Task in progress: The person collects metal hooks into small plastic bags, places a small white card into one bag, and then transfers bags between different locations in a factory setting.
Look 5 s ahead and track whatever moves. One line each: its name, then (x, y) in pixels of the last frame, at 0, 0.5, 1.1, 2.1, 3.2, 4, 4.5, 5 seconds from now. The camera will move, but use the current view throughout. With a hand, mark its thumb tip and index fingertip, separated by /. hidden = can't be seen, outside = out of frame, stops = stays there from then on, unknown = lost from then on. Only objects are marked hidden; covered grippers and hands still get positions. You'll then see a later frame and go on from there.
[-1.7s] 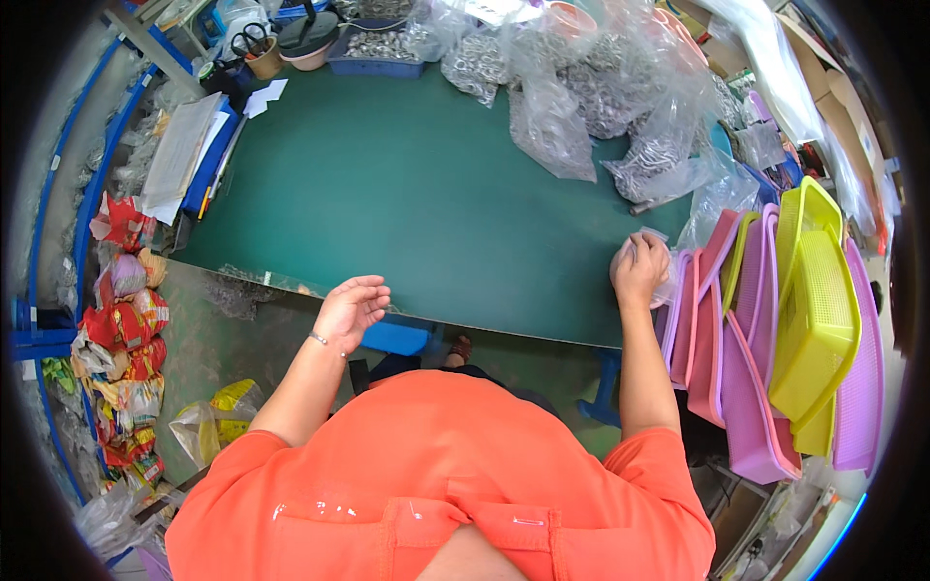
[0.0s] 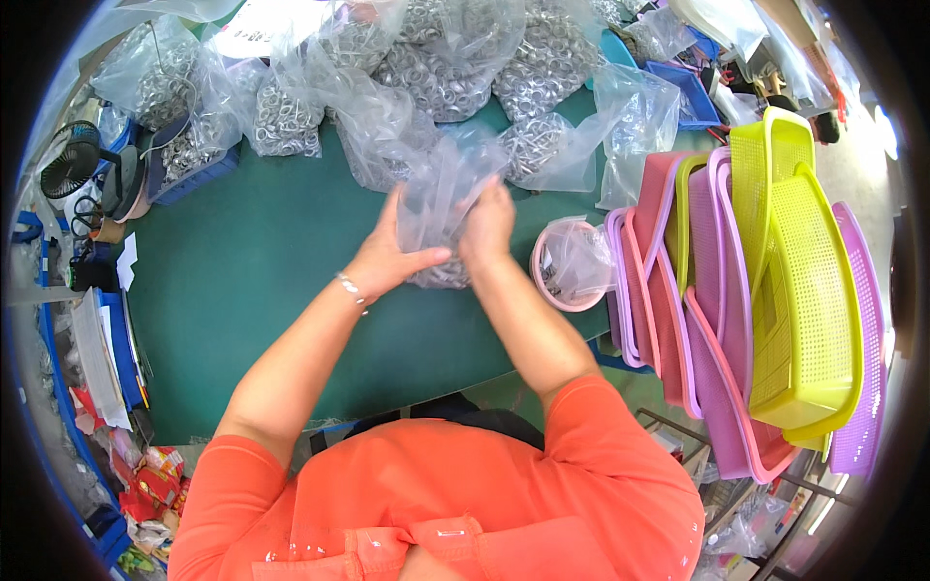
clear plastic bag of straight metal pins: (442, 232) (466, 239) (443, 264) (448, 256) (503, 315) (470, 233) (498, 215) (515, 234)
small clear plastic bag of metal parts: (535, 150) (529, 149) (526, 197) (336, 385) (420, 241) hidden hidden hidden
left hand: (433, 238)/(418, 201) (438, 192)/(446, 203) (422, 251)/(402, 227) (317, 366)/(324, 373) (416, 287)/(403, 263) (430, 260)/(416, 216) (464, 245)/(456, 207) (511, 213)/(513, 194)
right hand: (495, 174)/(474, 186) (561, 142)/(566, 142) (683, 113)/(672, 104) (482, 330)/(477, 317) (518, 257)/(511, 252) (491, 297)/(502, 254) (541, 238)/(547, 225) (552, 252)/(578, 264)

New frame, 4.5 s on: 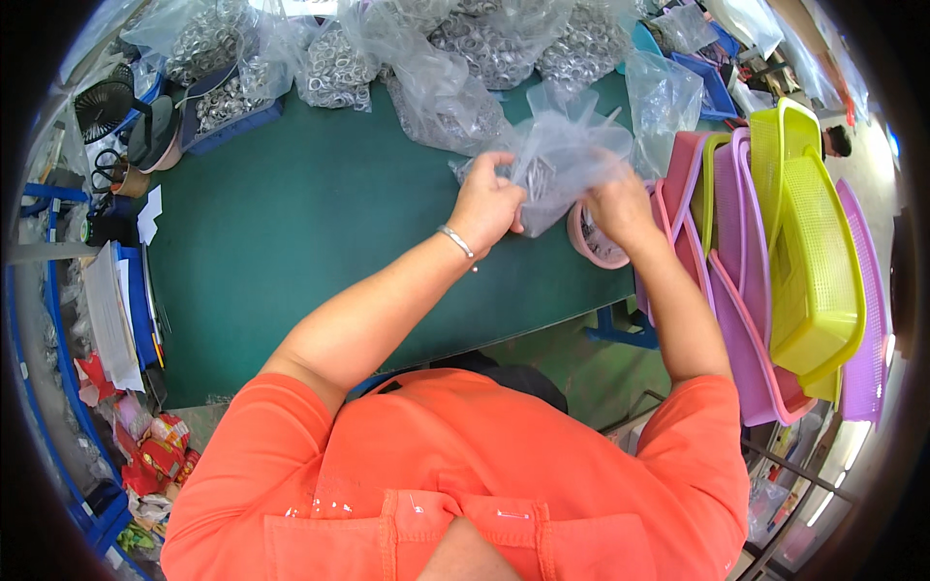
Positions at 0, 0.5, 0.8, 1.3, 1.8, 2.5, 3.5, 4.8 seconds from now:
clear plastic bag of straight metal pins: (552, 167) (565, 184) (539, 194) (420, 198) stops
clear plastic bag of metal rings: (409, 10) (409, 10) (409, 10) (409, 10) (409, 10) hidden (423, 2) (290, 257)
left hand: (524, 190)/(513, 157) (567, 164)/(567, 150) (417, 194)/(411, 181) (326, 281)/(315, 269) (272, 368)/(261, 360) (250, 394)/(242, 386) (292, 379)/(288, 373) (296, 281)/(278, 274)
right hand: (586, 193)/(592, 182) (597, 205)/(618, 218) (572, 251)/(593, 243) (516, 182)/(517, 165) (439, 215)/(438, 204) (436, 314)/(442, 303) (363, 39)/(377, 49) (327, 52)/(325, 38)

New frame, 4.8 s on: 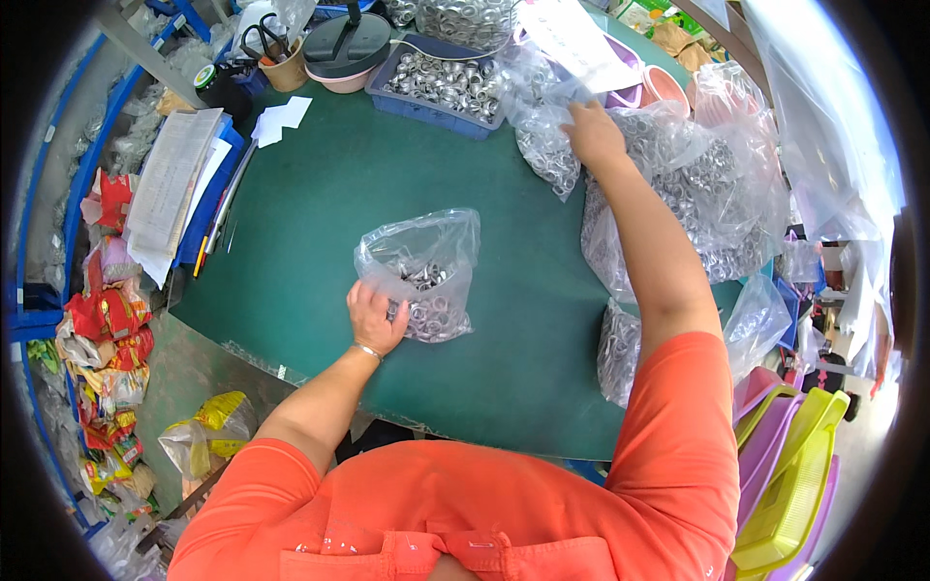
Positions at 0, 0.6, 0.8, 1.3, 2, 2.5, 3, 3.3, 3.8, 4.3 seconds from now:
large clear plastic bag of metal rings: (548, 138) (599, 159) (587, 181) (534, 219) (549, 220) (545, 219) (541, 240) stops
small shiny metal ring: hidden hidden hidden hidden hidden hidden hidden hidden (594, 251) (747, 284)
left hand: (405, 304)/(392, 286) (404, 304)/(388, 282) (404, 305)/(389, 281) (405, 305)/(390, 281) (403, 304)/(390, 282) (401, 303)/(389, 278) (404, 304)/(389, 283) (403, 303)/(388, 284) (397, 301)/(382, 282) (388, 293)/(372, 276)
right hand: (573, 123)/(578, 109) (682, 203)/(692, 216) (666, 232)/(683, 242) (576, 266)/(574, 257) (500, 241)/(501, 230) (487, 257)/(491, 251) (530, 235)/(529, 226) (543, 253)/(539, 236) (599, 251)/(592, 238) (746, 286)/(749, 276)

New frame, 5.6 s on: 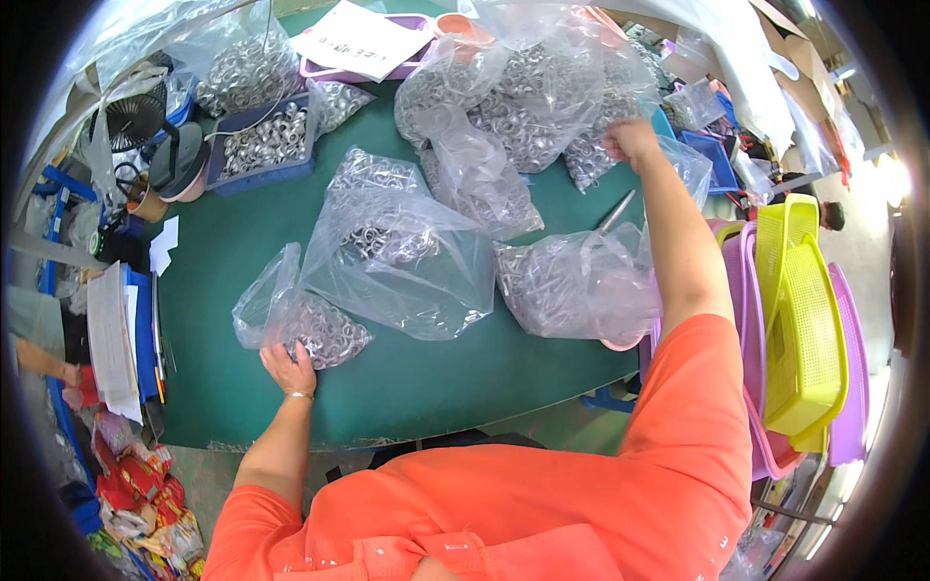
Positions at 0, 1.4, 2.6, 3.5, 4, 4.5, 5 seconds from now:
clear plastic bag of metal rings: (302, 320) (302, 328) (304, 323) (304, 323) (304, 323) (300, 329) (363, 322)
large clear plastic bag of metal rings: (389, 237) (389, 237) (389, 237) (399, 134) (357, 158) (351, 180) (351, 180)
left hand: (297, 346)/(281, 340) (291, 350)/(271, 334) (283, 408)/(254, 397) (299, 395)/(281, 383) stops
right hand: (608, 129)/(602, 128) (620, 98)/(614, 94) (448, 283)/(476, 199) outside (371, 101)/(361, 103) (313, 350)/(306, 295) (405, 280)/(392, 289)

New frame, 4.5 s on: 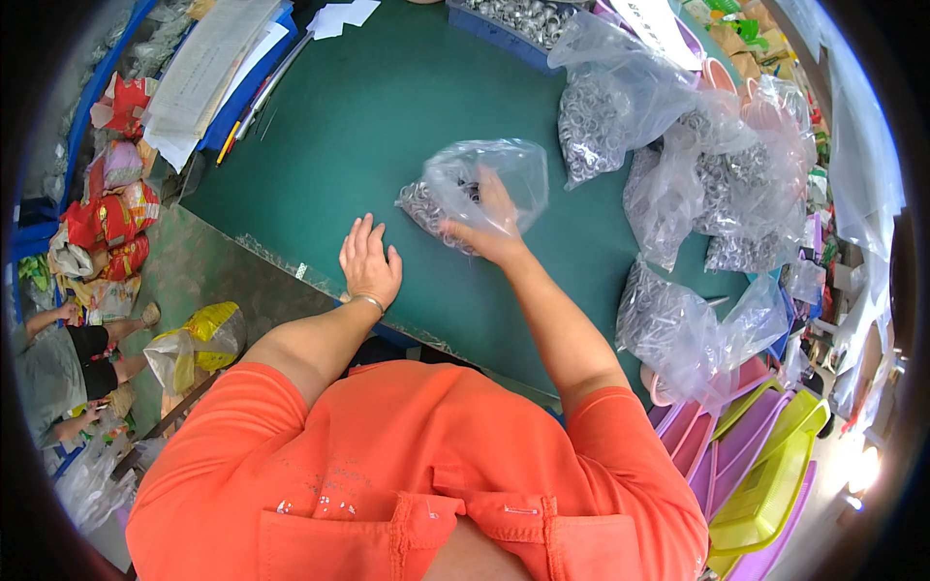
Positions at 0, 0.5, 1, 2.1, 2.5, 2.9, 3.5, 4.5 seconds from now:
clear plastic bag of metal rings: (465, 196) (533, 238) (532, 246) (497, 238) (504, 236) (506, 234) (476, 251) (492, 254)
right hand: (451, 221)/(480, 169) (587, 231)/(566, 228) (599, 240)/(574, 227) (556, 226)/(536, 225) (580, 237)/(568, 224) (556, 246)/(554, 230) (500, 287)/(510, 287) (539, 263)/(539, 254)

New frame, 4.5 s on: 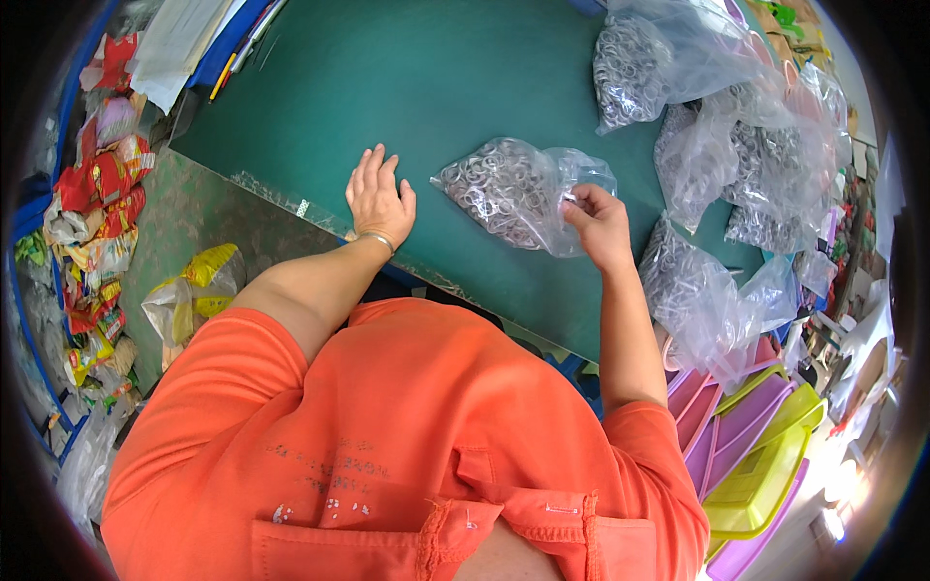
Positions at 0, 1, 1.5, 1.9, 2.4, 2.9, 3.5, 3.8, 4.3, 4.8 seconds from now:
clear plastic bag of metal rings: (516, 196) (526, 189) (489, 187) (547, 197) (739, 156) (684, 140) (672, 135) (735, 113) (695, 81) (695, 81)
right hand: (564, 209)/(565, 200) (610, 204)/(605, 185) (497, 254)/(511, 186) (586, 203)/(591, 216) (794, 173)/(795, 168) (717, 147)/(731, 156) (672, 106)/(672, 116) (772, 97)/(759, 100) (727, 113)/(730, 101) (741, 316)/(771, 309)

